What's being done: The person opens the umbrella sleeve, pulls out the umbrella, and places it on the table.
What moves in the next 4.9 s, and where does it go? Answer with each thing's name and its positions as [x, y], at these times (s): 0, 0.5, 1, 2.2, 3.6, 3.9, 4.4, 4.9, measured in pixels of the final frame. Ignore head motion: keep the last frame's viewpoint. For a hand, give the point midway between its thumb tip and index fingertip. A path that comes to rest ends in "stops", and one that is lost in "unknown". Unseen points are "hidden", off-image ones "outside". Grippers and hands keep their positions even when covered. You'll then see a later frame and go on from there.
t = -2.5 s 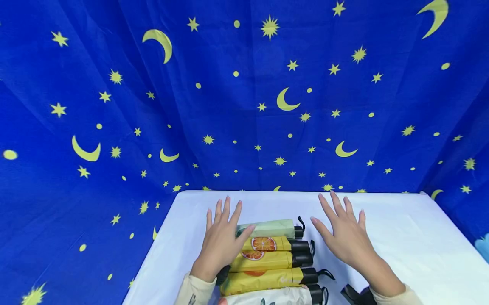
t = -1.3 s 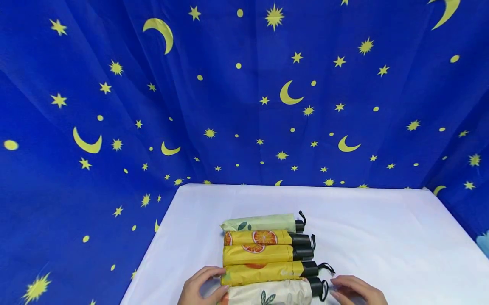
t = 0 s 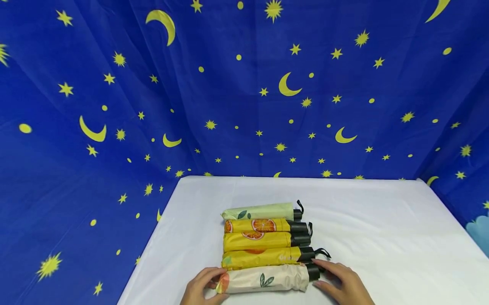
cream leaf-print umbrella sleeve: [264, 279] [264, 278] [264, 277] [268, 252] [269, 263] [269, 264] [266, 265] [262, 263]
black and pink folding umbrella: [313, 272] [313, 272] [317, 271] [331, 250] [333, 263] stops
left hand: [227, 281] [226, 281] [225, 280] [223, 251] [229, 255] [230, 258] [226, 260] [222, 259]
right hand: [311, 272] [310, 272] [315, 271] [327, 249] [323, 257] [324, 258] [324, 258] [329, 257]

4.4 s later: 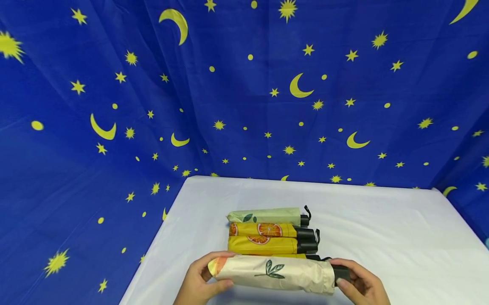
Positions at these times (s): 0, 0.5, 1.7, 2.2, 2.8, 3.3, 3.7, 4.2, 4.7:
cream leaf-print umbrella sleeve: [272, 273] [267, 271] [260, 266] [258, 266] [252, 265] [249, 266] [246, 264] [242, 263] [238, 268]
black and pink folding umbrella: [342, 275] [341, 276] [344, 273] [345, 273] [344, 271] [347, 273] [354, 273] [359, 274] [364, 277]
left hand: [230, 265] [227, 263] [216, 264] [214, 264] [209, 263] [205, 264] [202, 265] [198, 266] [195, 269]
right hand: [332, 268] [337, 267] [351, 266] [355, 266] [358, 266] [368, 268] [386, 271] [404, 276] [421, 284]

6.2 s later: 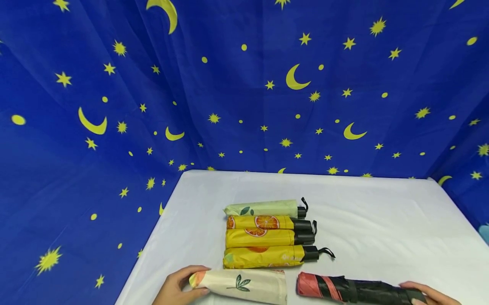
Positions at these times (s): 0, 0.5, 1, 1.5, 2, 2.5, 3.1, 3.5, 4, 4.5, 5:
yellow fruit-print umbrella sleeve with lettering: [264, 257] [264, 257] [264, 257] [264, 257] [264, 257] [264, 257] [264, 258] [263, 254] [262, 244] [265, 248] [267, 254]
black and yellow folding umbrella: [311, 252] [311, 252] [311, 252] [311, 252] [312, 253] [312, 253] [312, 253] [313, 252] [319, 248] [323, 247] [329, 252]
left hand: [206, 279] [204, 277] [215, 253] [230, 251] [232, 258] [233, 261] [233, 259] [229, 253] [221, 241] [223, 245] [227, 251]

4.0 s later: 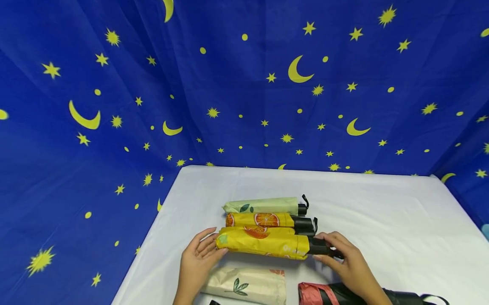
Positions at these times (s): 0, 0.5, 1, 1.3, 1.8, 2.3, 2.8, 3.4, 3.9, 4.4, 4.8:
yellow fruit-print umbrella sleeve with lettering: [262, 242] [264, 246] [267, 252] [267, 259] [264, 263] [264, 262] [263, 262] [260, 259] [257, 258] [253, 259] [249, 259]
black and yellow folding umbrella: [319, 247] [324, 246] [330, 251] [332, 259] [330, 262] [331, 261] [332, 262] [335, 262] [337, 262] stops
left hand: [220, 238] [222, 244] [226, 249] [230, 255] [236, 259] [235, 258] [235, 259] [231, 255] [227, 254] [223, 256] [219, 256]
right hand: [313, 246] [319, 244] [323, 247] [323, 254] [322, 257] [324, 256] [327, 256] [337, 256] [344, 256] [351, 256] [359, 257]

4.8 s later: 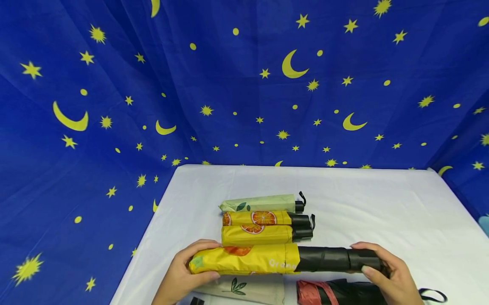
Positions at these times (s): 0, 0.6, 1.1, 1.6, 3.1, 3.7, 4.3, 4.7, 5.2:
black and yellow folding umbrella: [338, 259] [348, 275] [349, 272] [357, 260] [350, 270] [353, 269] [338, 266] stops
left hand: [215, 257] [212, 258] [208, 258] [203, 255] [212, 251] [215, 254] [212, 232] [228, 226] [228, 232]
right hand: [356, 254] [362, 255] [369, 256] [382, 256] [379, 265] [381, 272] [373, 250] [311, 232] [306, 233]

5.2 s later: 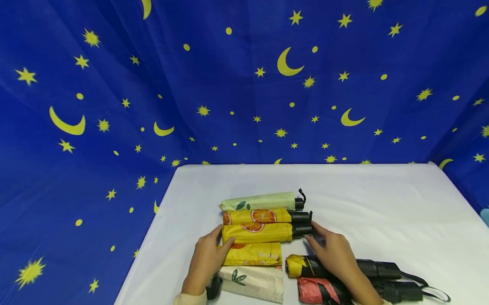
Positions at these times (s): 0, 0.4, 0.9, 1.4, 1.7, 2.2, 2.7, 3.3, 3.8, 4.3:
yellow orange-slice umbrella sleeve: [258, 232] [257, 233] [256, 231] [256, 229] [255, 238] [259, 248] [260, 247] [258, 245] [256, 243] [252, 243]
black folding umbrella with glossy handle: [303, 230] [303, 230] [304, 228] [311, 227] [317, 239] [321, 250] [321, 250] [322, 247] stops
left hand: [228, 231] [229, 234] [227, 232] [222, 228] [220, 234] [228, 245] [232, 246] [228, 244] [227, 242] [221, 241]
right hand: [306, 230] [308, 230] [308, 228] [318, 225] [322, 238] [321, 247] [319, 248] [322, 246] [332, 245] [336, 245]

